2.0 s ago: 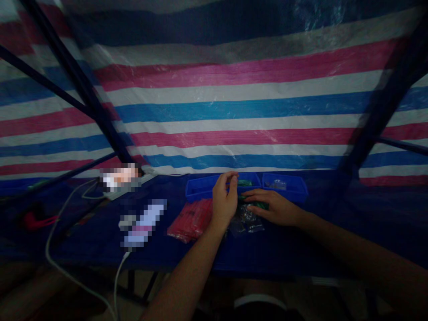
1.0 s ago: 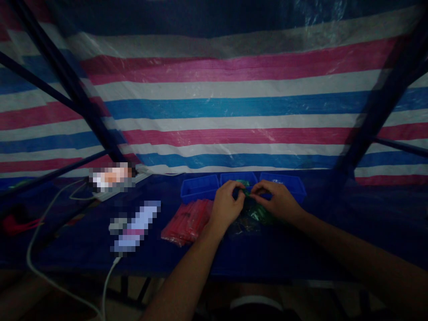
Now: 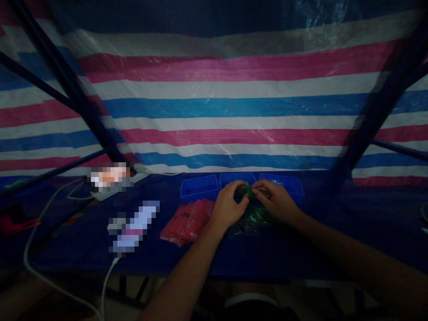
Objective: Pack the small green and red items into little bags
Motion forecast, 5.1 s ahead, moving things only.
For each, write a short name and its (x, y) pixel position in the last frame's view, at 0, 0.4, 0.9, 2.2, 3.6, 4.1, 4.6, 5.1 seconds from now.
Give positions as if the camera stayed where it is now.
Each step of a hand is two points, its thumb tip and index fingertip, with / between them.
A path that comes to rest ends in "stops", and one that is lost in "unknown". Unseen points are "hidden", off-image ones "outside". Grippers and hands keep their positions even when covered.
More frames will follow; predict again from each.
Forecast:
small green plastic bag: (247, 192) (249, 187) (250, 193) (247, 187) (256, 176) (239, 184) stops
small red zip bag: hidden hidden hidden hidden hidden (192, 218) (211, 218) (211, 207)
left hand: (247, 196)/(250, 186) (247, 190)/(244, 180) (251, 196)/(256, 189) (251, 192)/(246, 175) (218, 177)/(216, 167) (220, 177)/(220, 168) (214, 207)/(205, 204) (206, 196)/(207, 197)
right hand: (255, 193)/(252, 191) (254, 191)/(256, 184) (259, 184)/(255, 180) (256, 189)/(256, 187) (263, 181)/(260, 174) (256, 192)/(251, 183) stops

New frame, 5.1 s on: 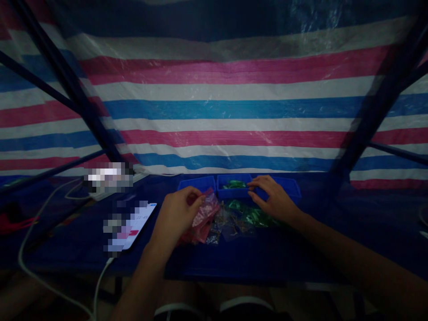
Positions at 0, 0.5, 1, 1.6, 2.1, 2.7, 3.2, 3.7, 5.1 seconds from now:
small red zip bag: (207, 208) (245, 184) (246, 186) (242, 193) (244, 196) (243, 192) (247, 189) (244, 190) (207, 180)
left hand: (202, 197)/(203, 198) (247, 171)/(245, 161) (252, 197)/(251, 181) (244, 188)/(242, 186) (247, 190)/(245, 185) (245, 191)/(242, 179) (243, 188)/(239, 179) (246, 191)/(248, 190) (205, 180)/(198, 169)
right hand: (252, 194)/(247, 187) (252, 192)/(253, 189) (257, 181)/(259, 164) (252, 190)/(252, 183) (252, 191)/(252, 187) (251, 194)/(249, 186) (255, 186)/(258, 184) (256, 185)/(253, 184) (260, 179)/(255, 183)

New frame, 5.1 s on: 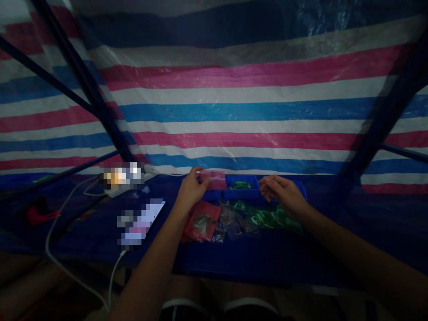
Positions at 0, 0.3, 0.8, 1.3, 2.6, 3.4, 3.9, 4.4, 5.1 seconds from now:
small red zip bag: (213, 180) (213, 184) (211, 184) hidden (206, 188) stops
small red zip bag: (203, 220) (203, 220) (203, 220) (203, 220) (199, 210) (251, 191) (252, 193) (250, 192) (253, 195)
right hand: (265, 180)/(260, 184) (263, 180)/(259, 187) (262, 181)/(259, 188) (260, 184)/(258, 191) (259, 187)/(258, 193) (259, 188)/(259, 187) stops

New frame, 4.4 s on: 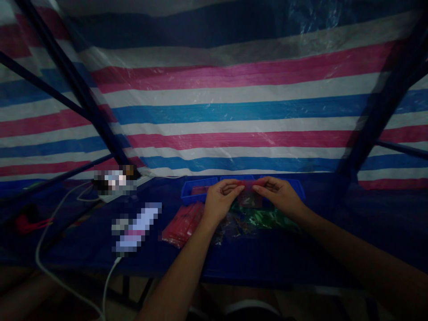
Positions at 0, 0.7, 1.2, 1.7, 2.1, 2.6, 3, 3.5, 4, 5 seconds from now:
small red zip bag: (248, 193) (251, 195) (254, 191) (252, 192) (244, 187) (199, 171) (207, 184) (208, 187) hidden hidden
small red zip bag: (190, 218) (190, 218) (190, 218) (190, 218) (190, 218) (190, 218) (190, 218) (190, 218) (190, 218) (218, 195)
left hand: (244, 188)/(241, 183) (252, 201)/(249, 189) (247, 192)/(242, 181) (252, 201)/(257, 189) (241, 189)/(235, 177) (201, 175)/(203, 163) (212, 185)/(210, 182) (209, 184)/(207, 186) (216, 191)/(214, 188) (219, 185)/(220, 182)
right hand: (255, 189)/(254, 186) (256, 189)/(256, 186) (258, 185)/(257, 170) (260, 182)/(258, 183) (259, 183)/(259, 183) (259, 183)/(258, 186) (257, 185)/(256, 188) (256, 187)/(256, 190) (256, 187)/(256, 191) (255, 188)/(254, 186)

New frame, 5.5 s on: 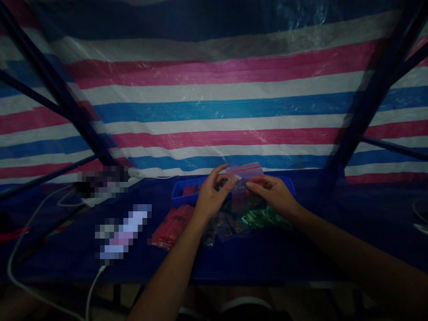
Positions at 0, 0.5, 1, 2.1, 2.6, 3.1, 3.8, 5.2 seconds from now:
small red zip bag: (245, 183) (245, 182) (235, 191) (241, 193) (240, 205) (242, 187) (199, 180) (193, 190)
small red zip bag: (179, 222) (179, 222) (179, 222) (179, 222) (179, 222) (179, 222) (179, 222) (189, 223)
left hand: (237, 179)/(231, 165) (237, 186)/(230, 167) (240, 189)/(229, 167) (241, 192)/(238, 178) (240, 192)/(242, 181) (238, 191)/(238, 183) (191, 179)/(186, 169) (185, 215)/(179, 211)
right hand: (248, 185)/(249, 185) (256, 175)/(260, 160) (247, 190)/(245, 189) (249, 187)/(248, 174) (246, 198)/(244, 196) (255, 185)/(250, 184) (249, 185)/(247, 177) (243, 201)/(238, 192)

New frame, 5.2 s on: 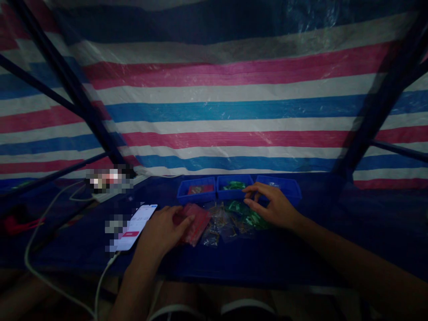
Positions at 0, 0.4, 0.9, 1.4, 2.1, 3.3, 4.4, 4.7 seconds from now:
small red zip bag: (195, 222) (190, 215) (241, 191) (246, 195) (246, 198) (236, 185) (246, 192) (243, 187)
left hand: (190, 214)/(184, 209) (182, 205)/(183, 203) (238, 186)/(234, 178) (241, 193)/(238, 190) (244, 201)/(243, 192) (226, 183)/(221, 178) (244, 201)/(241, 187) (236, 191)/(231, 178)
right hand: (247, 202)/(243, 193) (248, 200)/(243, 192) (249, 201)/(244, 188) (255, 186)/(250, 194) (250, 192)/(248, 191) (252, 188)/(252, 185) (252, 188)/(253, 185) (252, 188)/(253, 180)

